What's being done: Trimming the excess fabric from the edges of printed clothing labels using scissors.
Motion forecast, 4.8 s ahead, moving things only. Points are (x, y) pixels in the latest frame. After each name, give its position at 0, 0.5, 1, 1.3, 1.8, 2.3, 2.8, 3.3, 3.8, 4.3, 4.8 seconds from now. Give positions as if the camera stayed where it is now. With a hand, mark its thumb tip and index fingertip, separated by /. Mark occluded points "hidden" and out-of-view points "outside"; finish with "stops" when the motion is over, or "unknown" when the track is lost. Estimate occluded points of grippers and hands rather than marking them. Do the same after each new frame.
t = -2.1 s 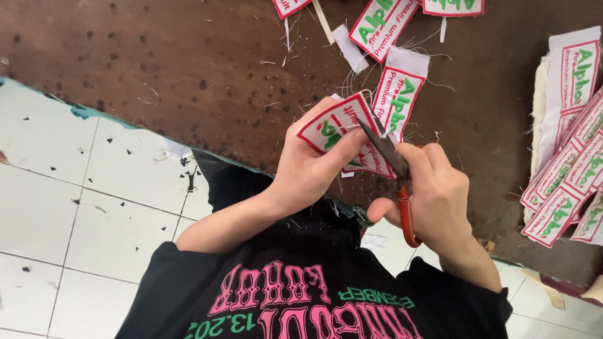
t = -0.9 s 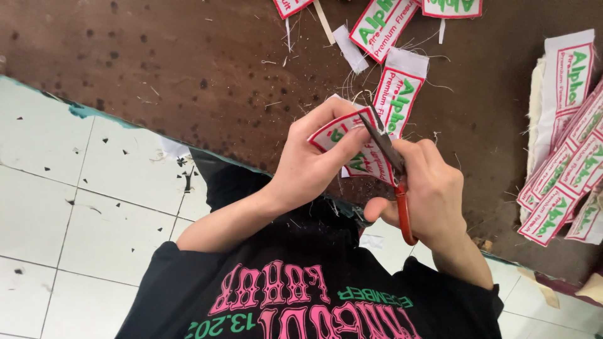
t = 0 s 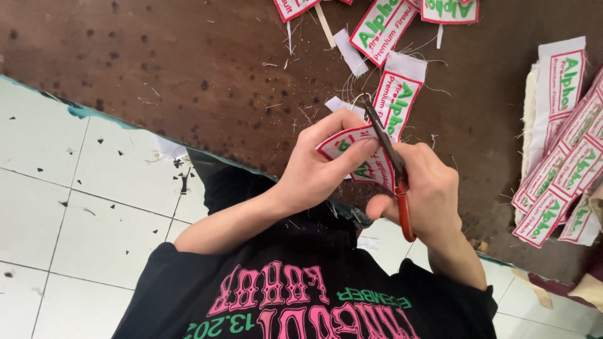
red-handled scissors: (399, 171) (418, 172) (422, 190) (432, 188) (458, 201) (444, 213) (437, 214) (418, 208) (433, 204) (426, 193) (423, 193)
Alpha fabric label: (361, 155) (370, 157) (380, 175) (382, 175) (449, 55) hidden hidden hidden hidden hidden hidden
Alpha fabric label: (395, 102) (395, 102) (395, 102) (395, 102) (395, 102) (413, 97) (420, 126) (371, 160) (402, 134) (389, 128) (368, 124)
left hand: (373, 143)/(368, 147) (384, 145)/(385, 140) (395, 132)/(396, 128) (341, 71)/(345, 24) (428, 41)/(407, 59) (402, 114)/(417, 54) (421, 116)/(421, 109) (399, 153)/(429, 145) (393, 166)/(415, 144) (413, 184)/(407, 130) (410, 137)/(392, 151)
right hand: (369, 213)/(385, 148) (402, 223)/(393, 164) (392, 193)/(378, 203) (407, 195)/(397, 189) (454, 211)/(416, 200) (475, 228)/(405, 215) (478, 242)/(396, 214) (438, 238)/(385, 216) (457, 229)/(392, 210) (447, 215)/(385, 197) (454, 226)/(379, 197)

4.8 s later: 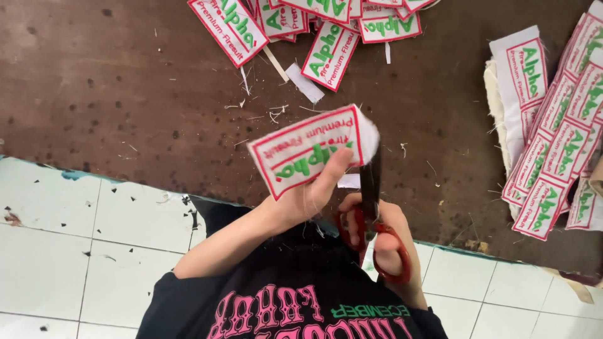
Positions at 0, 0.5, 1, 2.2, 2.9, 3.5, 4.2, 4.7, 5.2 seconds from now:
red-handled scissors: (370, 209) (368, 210) (364, 201) (356, 196) stops
Alpha fabric label: (311, 152) (309, 156) (303, 153) (300, 157) (302, 168) (306, 169) (305, 168) (301, 165) (300, 167)
left hand: (352, 157)/(341, 172) (353, 149)/(335, 149) (349, 150)/(331, 136) (348, 163)/(345, 157) (343, 172)/(346, 174) (346, 173)/(343, 178) (338, 175)/(337, 180) stops
right hand: (387, 240)/(340, 217) (380, 242)/(342, 216) (375, 239)/(342, 210) (376, 240)/(335, 212) (379, 238)/(343, 228) (388, 231)/(344, 222) (384, 228)/(343, 218) (391, 242)/(330, 219) (385, 235)/(340, 225)

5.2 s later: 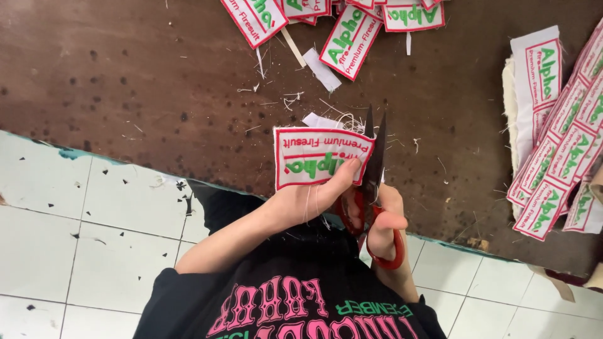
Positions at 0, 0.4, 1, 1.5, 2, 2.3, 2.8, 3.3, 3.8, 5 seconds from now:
red-handled scissors: (370, 188) (368, 187) (368, 189) (370, 189) (369, 190) (368, 189) (374, 192) (403, 191) (386, 213) (390, 196)
Alpha fabric label: (321, 157) (319, 157) (318, 156) (319, 154) (318, 155) (317, 156) (327, 166) (288, 148) (294, 144) (305, 141)
left hand: (358, 168)/(359, 170) (357, 168)/(358, 169) (355, 166)/(359, 165) (358, 165)/(363, 162) (356, 164)/(361, 160) (355, 164)/(360, 159) (353, 174)/(360, 167) (316, 149)/(336, 152) (330, 147)/(331, 152) (340, 152)/(325, 178)
right hand: (405, 231)/(352, 218) (406, 239)/(342, 216) (405, 241)/(340, 215) (404, 240)/(342, 214) (407, 244)/(342, 217) (397, 227)/(342, 208) (424, 206)/(345, 200) (465, 226)/(363, 190) (412, 252)/(354, 215) (410, 228)/(358, 202)

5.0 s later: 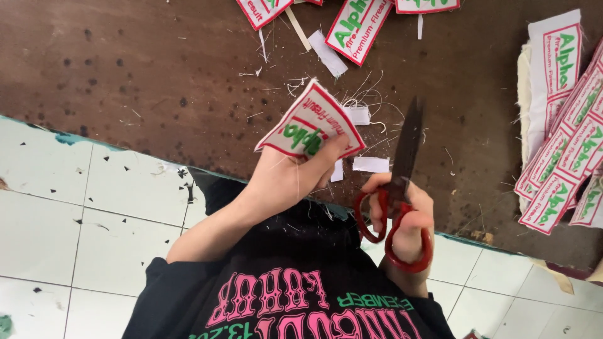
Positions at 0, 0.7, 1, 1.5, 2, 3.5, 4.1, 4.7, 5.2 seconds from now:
red-handled scissors: (399, 186) (463, 168) (464, 169) (429, 170) (442, 171) (392, 193) (387, 194) (382, 195) (379, 193)
Alpha fabric label: (311, 127) (413, 132) (410, 132) (370, 142) (386, 133) (326, 134) (327, 135) stops
left hand: (347, 139)/(331, 166) (281, 112)/(284, 103) (285, 98)/(282, 46) (364, 163)/(370, 150) (363, 195)/(364, 119) (359, 148)/(355, 155) (359, 149)/(354, 156) (355, 151)/(352, 153) (354, 148)/(352, 151)
right hand: (419, 220)/(364, 192) (438, 162)/(435, 156) (439, 166)/(430, 161) (403, 169)/(392, 166) (419, 170)/(413, 164) (410, 235)/(377, 205) (405, 231)/(373, 209) (406, 239)/(362, 208) (400, 234)/(364, 211)

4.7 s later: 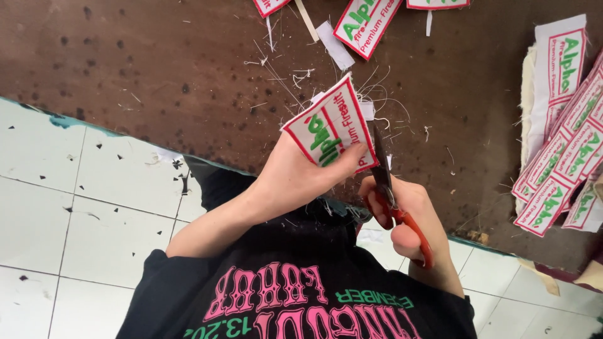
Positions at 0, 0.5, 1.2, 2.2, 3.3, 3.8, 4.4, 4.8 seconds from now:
Alpha fabric label: (332, 129) (329, 129) (333, 135) (345, 145) (346, 152) (343, 152) (341, 153) (343, 159)
left hand: (362, 145)/(358, 148) (361, 142)/(359, 146) (361, 149)/(362, 144) (363, 144)/(349, 160) (361, 140)/(341, 152) (359, 141)/(336, 154) (356, 128)/(348, 132) (358, 131)/(340, 141)
right hand: (412, 235)/(364, 204) (405, 230)/(366, 207) (400, 228)/(367, 209) (399, 224)/(366, 203) (399, 230)/(373, 216) (400, 236)/(363, 210) (390, 233)/(365, 212) (395, 235)/(356, 201)

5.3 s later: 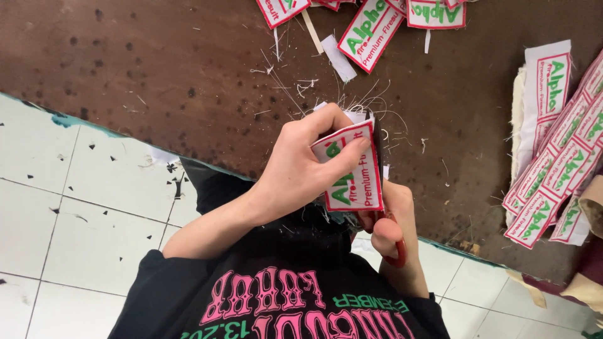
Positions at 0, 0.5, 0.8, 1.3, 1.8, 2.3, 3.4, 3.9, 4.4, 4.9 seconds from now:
red-handled scissors: (383, 196) (382, 195) (383, 196) (383, 193) (383, 183) (382, 185) (382, 204) (387, 216) (390, 210) (379, 199)
Alpha fabric label: (351, 168) (348, 174) (350, 179) (351, 183) (340, 181) (319, 201) (294, 120) (330, 129) (326, 138) (318, 141)
left hand: (364, 139)/(345, 148) (365, 146)/(345, 156) (368, 151)/(349, 158) (368, 157)/(352, 162) (358, 161)/(349, 158) (344, 146)/(345, 173) (338, 130)/(350, 143) (358, 135)/(391, 141) (369, 149)/(371, 147) (367, 147)/(357, 164)
right hand: (395, 232)/(368, 219) (395, 237)/(347, 211) (397, 242)/(349, 208) (397, 240)/(354, 211) (396, 222)/(351, 182) (352, 187)/(344, 182) (454, 228)/(334, 201) (466, 231)/(341, 223) (413, 249)/(359, 205) (395, 232)/(354, 207)

